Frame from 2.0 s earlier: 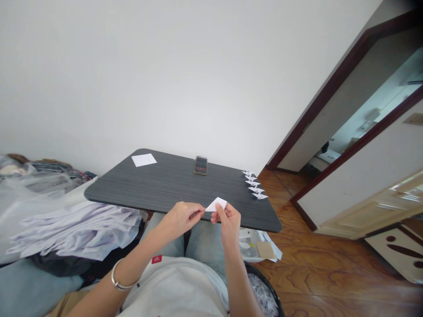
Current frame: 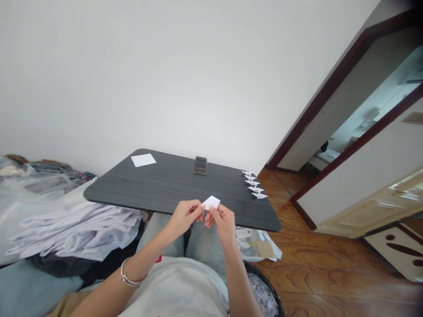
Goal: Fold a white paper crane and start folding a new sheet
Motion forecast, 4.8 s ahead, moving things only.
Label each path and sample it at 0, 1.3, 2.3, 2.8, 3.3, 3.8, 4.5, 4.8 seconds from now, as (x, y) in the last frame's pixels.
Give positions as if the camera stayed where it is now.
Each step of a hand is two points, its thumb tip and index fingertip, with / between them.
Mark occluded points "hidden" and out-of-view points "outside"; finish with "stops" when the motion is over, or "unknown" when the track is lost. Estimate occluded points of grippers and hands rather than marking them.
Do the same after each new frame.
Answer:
left hand: (207, 207)/(203, 218) (210, 207)/(205, 216) (210, 207)/(204, 215) (212, 207)/(204, 215) (214, 214)/(210, 218) (208, 214)/(209, 220) (205, 208)/(203, 217) (204, 207)/(202, 217)
right hand: (210, 206)/(207, 213) (212, 208)/(214, 212) (213, 209)/(217, 209) (213, 207)/(220, 205) (213, 208)/(219, 203) (214, 206)/(220, 202) (208, 210)/(215, 200) (210, 209)/(216, 197)

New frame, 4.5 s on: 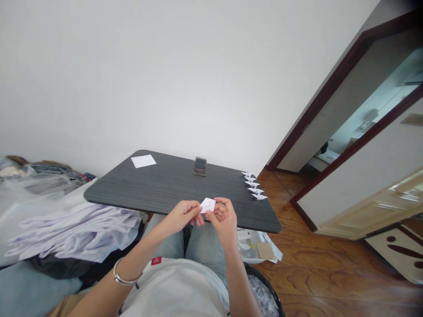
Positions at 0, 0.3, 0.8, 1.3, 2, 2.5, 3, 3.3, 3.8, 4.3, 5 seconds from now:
folded white origami paper: (208, 205) (206, 205) (207, 204) (208, 209) (205, 209) (205, 209) (206, 203) (200, 202) (202, 196) (200, 197) (199, 197)
left hand: (205, 209)/(203, 218) (204, 208)/(201, 218) (205, 210)/(202, 218) (205, 211)/(202, 220) (199, 203)/(199, 214) (201, 203)/(201, 212) (201, 200)/(201, 202) (200, 200)/(199, 203) (200, 195)/(197, 197) (200, 196)/(197, 199) (199, 195)/(196, 196)
right hand: (208, 210)/(215, 201) (209, 210)/(215, 198) (211, 208)/(216, 197) (210, 208)/(210, 209) (210, 208)/(210, 214) (208, 208)/(208, 214) (209, 204)/(209, 210) (203, 203)/(203, 202) (206, 195)/(205, 197) (205, 195)/(202, 199) (201, 200)/(201, 195)

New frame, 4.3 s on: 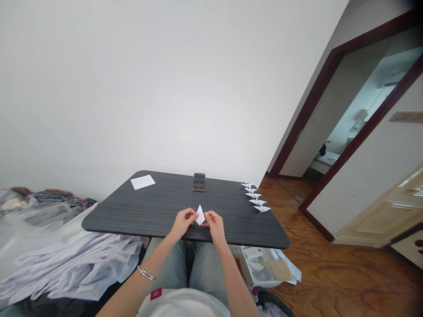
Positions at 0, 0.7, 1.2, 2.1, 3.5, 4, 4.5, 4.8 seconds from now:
right hand: (205, 214)/(202, 217) (201, 218)/(201, 213) (202, 219)/(202, 212) (199, 219)/(200, 224) (202, 217)/(201, 217) (198, 222)/(199, 219) (199, 220)/(201, 223) (203, 216)/(203, 220)

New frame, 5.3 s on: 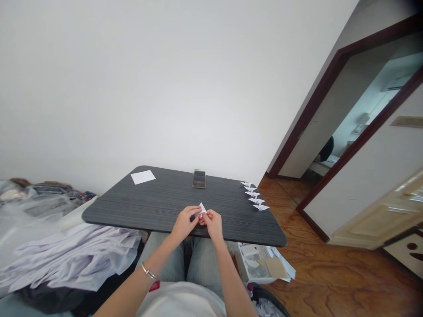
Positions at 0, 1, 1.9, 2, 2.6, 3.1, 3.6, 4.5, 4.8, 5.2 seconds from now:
folded white origami paper: (202, 210) (200, 213) (197, 217) (197, 217) (195, 214) (195, 215) (197, 215) stops
right hand: (202, 212)/(202, 216) (204, 212)/(203, 208) (200, 215)/(199, 214) (200, 215)/(199, 214) (200, 212)/(197, 211) (196, 218)/(197, 211) (198, 217)/(199, 210) (203, 214)/(204, 206) (204, 214)/(202, 215) (205, 215)/(201, 216)

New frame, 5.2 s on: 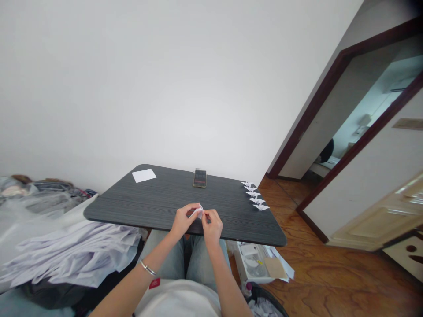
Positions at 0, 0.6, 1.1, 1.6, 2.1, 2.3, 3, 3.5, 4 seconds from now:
left hand: (199, 212)/(201, 207) (198, 211)/(199, 209) (199, 212)/(195, 219) (202, 214)/(198, 219) (198, 211)/(202, 204) (200, 213)/(203, 206) (201, 213)/(201, 205) stops

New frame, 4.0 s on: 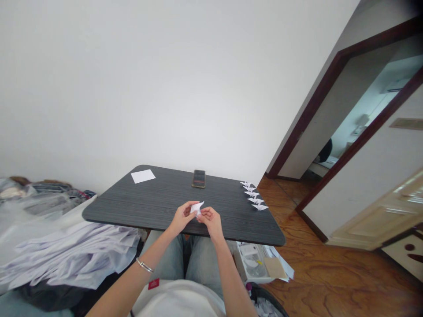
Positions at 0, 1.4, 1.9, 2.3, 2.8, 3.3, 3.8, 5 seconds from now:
right hand: (199, 215)/(201, 213) (204, 212)/(203, 210) (207, 211)/(205, 210) (208, 212)/(205, 211) (208, 212)/(206, 211) (203, 213)/(202, 212) stops

